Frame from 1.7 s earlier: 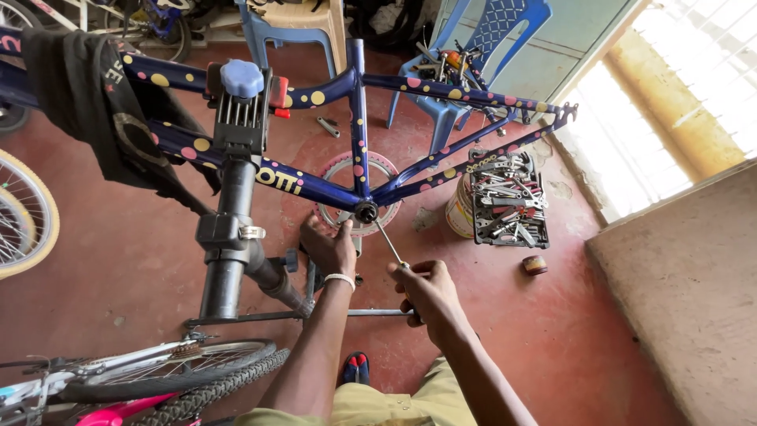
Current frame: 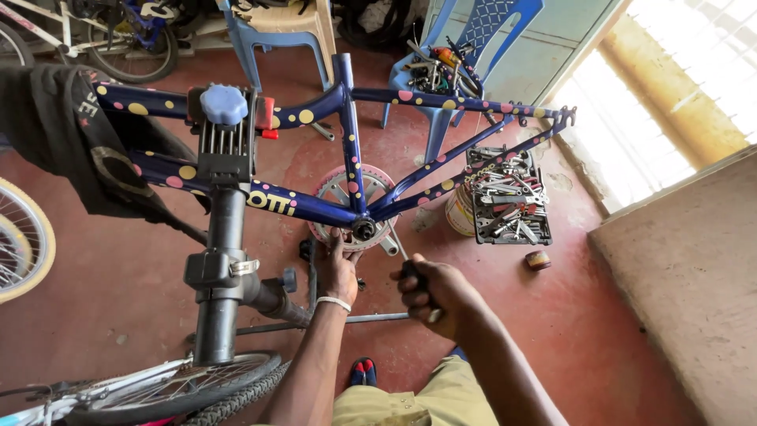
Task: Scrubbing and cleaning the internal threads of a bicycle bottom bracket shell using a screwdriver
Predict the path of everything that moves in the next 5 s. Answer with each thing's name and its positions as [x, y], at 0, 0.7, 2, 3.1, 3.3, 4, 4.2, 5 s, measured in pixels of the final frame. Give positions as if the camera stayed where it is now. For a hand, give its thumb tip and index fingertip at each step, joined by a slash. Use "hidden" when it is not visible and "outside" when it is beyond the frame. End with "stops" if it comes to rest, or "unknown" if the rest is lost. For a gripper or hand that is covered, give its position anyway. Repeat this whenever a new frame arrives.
screwdriver with black and yellow handle: [406, 262] [391, 296] [395, 296] [395, 295] [394, 295] [388, 272] [389, 275] [376, 286]
left hand: [337, 221]/[329, 221] [350, 232]/[366, 237] [350, 234]/[361, 237] [352, 238]/[367, 239] [353, 238]/[367, 240] [364, 237]/[368, 237] [365, 235]/[372, 234] [376, 306]/[378, 305]
right hand: [416, 258]/[402, 278] [392, 295]/[398, 332] [397, 300]/[403, 329] [397, 295]/[400, 335] [396, 296]/[402, 336] [391, 288]/[399, 295] [393, 273]/[382, 282] [382, 294]/[384, 305]

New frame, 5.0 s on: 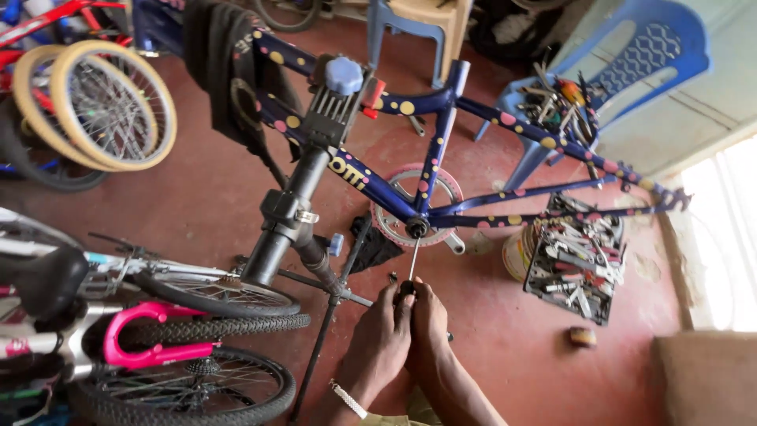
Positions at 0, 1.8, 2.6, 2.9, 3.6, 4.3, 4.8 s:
screwdriver with black and yellow handle: [409, 282] [428, 299] [405, 286] [409, 287] [410, 293] [411, 298] [422, 296]
crankset with pink chainring guard: [416, 205] [432, 208] [422, 204] [427, 206] [437, 213] [438, 214] [444, 216]
left hand: [402, 299]/[404, 299] [435, 306]/[428, 306] [406, 296]/[388, 291] [409, 297]/[391, 291] [409, 302]/[396, 299] [411, 311]/[397, 307] [419, 309]/[403, 305]
right hand: [412, 291]/[409, 302] [440, 233]/[428, 222] [442, 233]/[432, 223] [431, 225]/[440, 238] [487, 217]/[485, 210] [476, 206]/[451, 211] [459, 223]/[450, 227]

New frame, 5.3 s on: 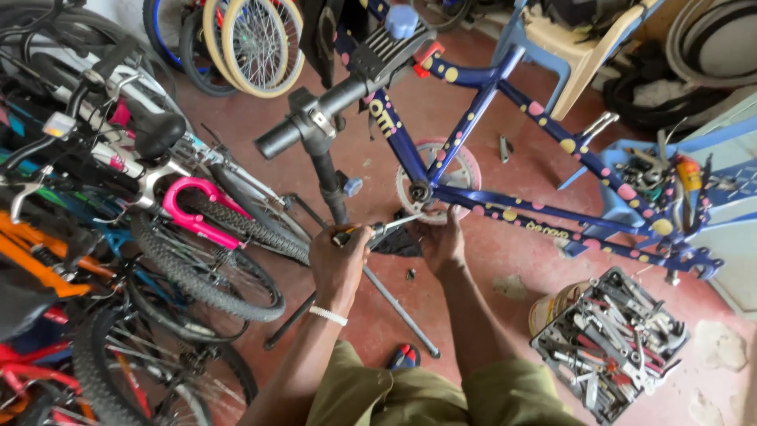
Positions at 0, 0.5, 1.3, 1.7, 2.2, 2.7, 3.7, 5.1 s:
screwdriver with black and yellow handle: [378, 228] [370, 227] [371, 227] [380, 227] [384, 224] [391, 236] [423, 216] [400, 240]
left hand: [365, 232]/[360, 229] [360, 231]/[353, 228] [358, 230]/[356, 232] [358, 215]/[370, 240] [368, 245]/[382, 224] [393, 226]/[394, 243] [403, 227]/[400, 242] [410, 228]/[414, 228]
right hand: [452, 205]/[427, 211] [452, 202]/[432, 215] [452, 203]/[432, 212] [450, 204]/[433, 213] [451, 204]/[432, 215] [451, 205]/[432, 215] [450, 205]/[438, 216] [453, 207]/[447, 217]

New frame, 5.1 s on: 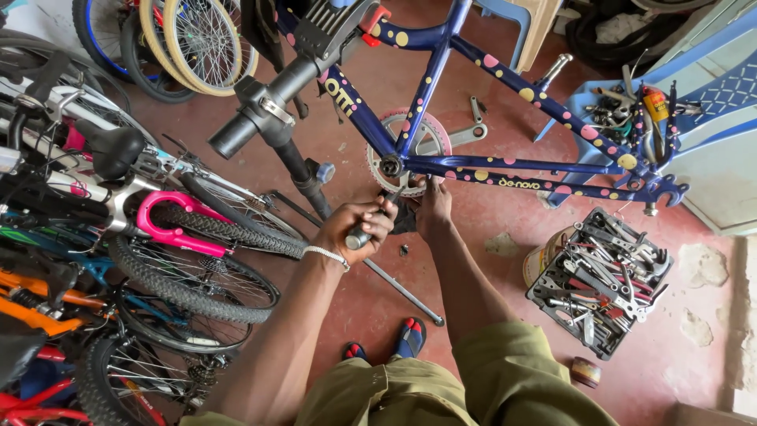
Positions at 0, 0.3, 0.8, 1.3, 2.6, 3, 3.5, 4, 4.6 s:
screwdriver with black and yellow handle: [377, 215] [383, 227] [376, 217] [388, 231] [383, 234] [392, 228] [390, 225] [384, 216] [388, 213]
left hand: [385, 202]/[390, 201] [397, 226]/[403, 206] [388, 205]/[393, 200] [408, 222]/[417, 223] [389, 221]/[395, 216] [400, 216]/[402, 204] [400, 214]/[406, 201] [388, 206]/[383, 206] [398, 206]/[401, 207]
right hand: [429, 174]/[424, 185] [426, 174]/[424, 181] [426, 175]/[423, 180] [430, 173]/[421, 179] [417, 191]/[411, 186] [421, 192]/[417, 183] [420, 191]/[416, 181] [420, 191]/[417, 182] [414, 194]/[408, 198]

